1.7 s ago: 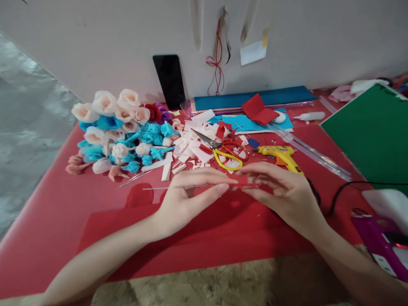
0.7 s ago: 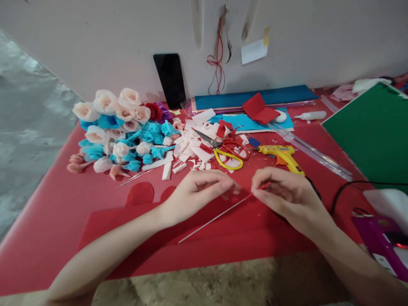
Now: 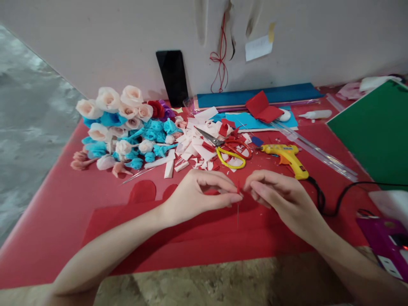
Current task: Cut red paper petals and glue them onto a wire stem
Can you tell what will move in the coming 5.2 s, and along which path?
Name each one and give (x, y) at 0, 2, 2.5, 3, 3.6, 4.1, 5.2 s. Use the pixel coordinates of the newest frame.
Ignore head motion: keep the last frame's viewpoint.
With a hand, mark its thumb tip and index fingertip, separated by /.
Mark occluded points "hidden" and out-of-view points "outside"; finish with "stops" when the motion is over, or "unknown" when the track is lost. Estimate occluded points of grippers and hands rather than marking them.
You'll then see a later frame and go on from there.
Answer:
left hand: (241, 200)/(239, 202) (183, 198)/(191, 195) (185, 197)/(192, 193) (188, 195)/(193, 193) (188, 196)/(192, 194) (188, 196)/(193, 193) (185, 194)/(190, 193)

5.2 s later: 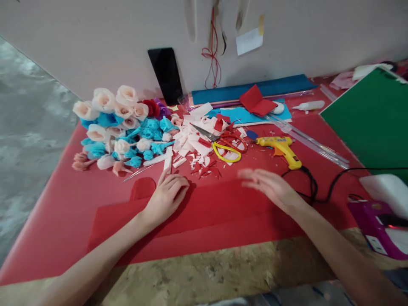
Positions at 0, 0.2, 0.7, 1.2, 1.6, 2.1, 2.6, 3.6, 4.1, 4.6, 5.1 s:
thin wire stem with red tip: hidden hidden (236, 161) (265, 158) (247, 170) (236, 166) (232, 168) (225, 163) (229, 160) (227, 166) (227, 167)
red paper petal: hidden hidden (223, 174) (240, 174) (215, 153) (227, 168) (222, 170) (215, 164) (221, 163) (218, 169) (219, 169)
left hand: (184, 187)/(188, 187) (180, 185)/(185, 184) (215, 165)/(218, 164) (235, 183)/(256, 157) (212, 151)/(236, 149) (223, 168)/(247, 162) (228, 175)/(244, 168) (227, 169)/(236, 167) (226, 166)/(239, 159) (224, 174)/(234, 172) (226, 174)/(236, 172)
right hand: (257, 174)/(262, 182) (273, 159)/(275, 171) (226, 179)/(231, 180) (240, 176)/(259, 191) (238, 183)/(229, 192) (239, 193)/(229, 171) (239, 190)/(225, 166) (234, 182)/(221, 169) (241, 175)/(232, 178) (241, 183)/(233, 192) (243, 180)/(225, 181)

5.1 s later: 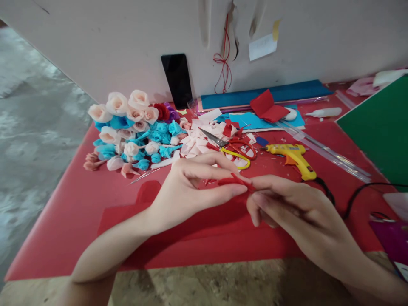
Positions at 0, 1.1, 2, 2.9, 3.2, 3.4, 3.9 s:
thin wire stem with red tip: (242, 181) (242, 179) (242, 179) (243, 192) hidden hidden hidden
red paper petal: (233, 183) (236, 185) (235, 183) (245, 202) (250, 203) (249, 201) (247, 198)
left hand: (241, 189)/(254, 189) (241, 188)/(253, 186) (243, 188)/(250, 187) (247, 200)/(254, 196) (243, 200)/(248, 203) (241, 197)/(244, 202) (240, 192)/(243, 197)
right hand: (258, 196)/(239, 197) (258, 197)/(243, 193) (250, 200)/(252, 217) (256, 205)/(258, 221) (255, 205)/(256, 219) (256, 204)/(250, 214) (250, 200)/(246, 205)

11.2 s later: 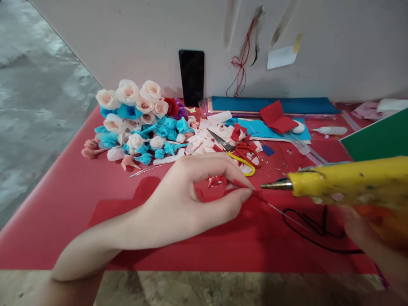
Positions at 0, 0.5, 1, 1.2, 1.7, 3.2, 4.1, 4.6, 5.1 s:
thin wire stem with red tip: (275, 208) (284, 211) (293, 236) (293, 255) (279, 257) (265, 254) (252, 211) (250, 208) hidden
red paper petal: (254, 202) (251, 196) (256, 208) (259, 223) (261, 237) (251, 231) (250, 219) (247, 218) (248, 212)
yellow hot glue gun: hidden (328, 156) (326, 171) (324, 177) stops
left hand: (246, 192)/(253, 197) (246, 184)/(247, 189) (251, 196)/(252, 202) (257, 213)/(256, 221) (253, 229)/(262, 234) (249, 226)/(249, 231) (243, 210)/(245, 215) (241, 206)/(243, 212) (245, 201)/(248, 207)

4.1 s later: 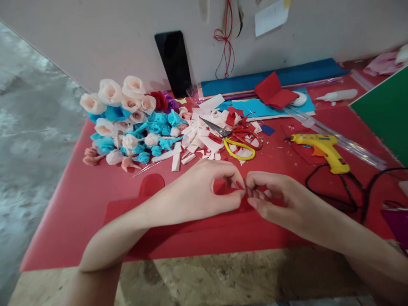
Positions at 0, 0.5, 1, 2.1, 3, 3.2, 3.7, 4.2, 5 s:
red paper petal: (245, 201) (244, 200) (242, 194) (261, 171) (263, 182) (262, 188) (250, 182) (249, 175) (252, 169)
left hand: (237, 193)/(240, 197) (236, 189)/(238, 195) (238, 183)/(241, 189) (257, 185)/(263, 192) (255, 188)/(269, 193) (259, 191)/(269, 196) (262, 187)/(267, 191) (263, 189)/(269, 190) (259, 183)/(268, 196)
right hand: (254, 203)/(255, 204) (251, 202)/(252, 202) (249, 193)/(250, 203) (264, 183)/(278, 192) (259, 193)/(270, 195) (262, 196)/(272, 200) (254, 194)/(257, 190) (258, 196)/(265, 209) (256, 190)/(249, 194)

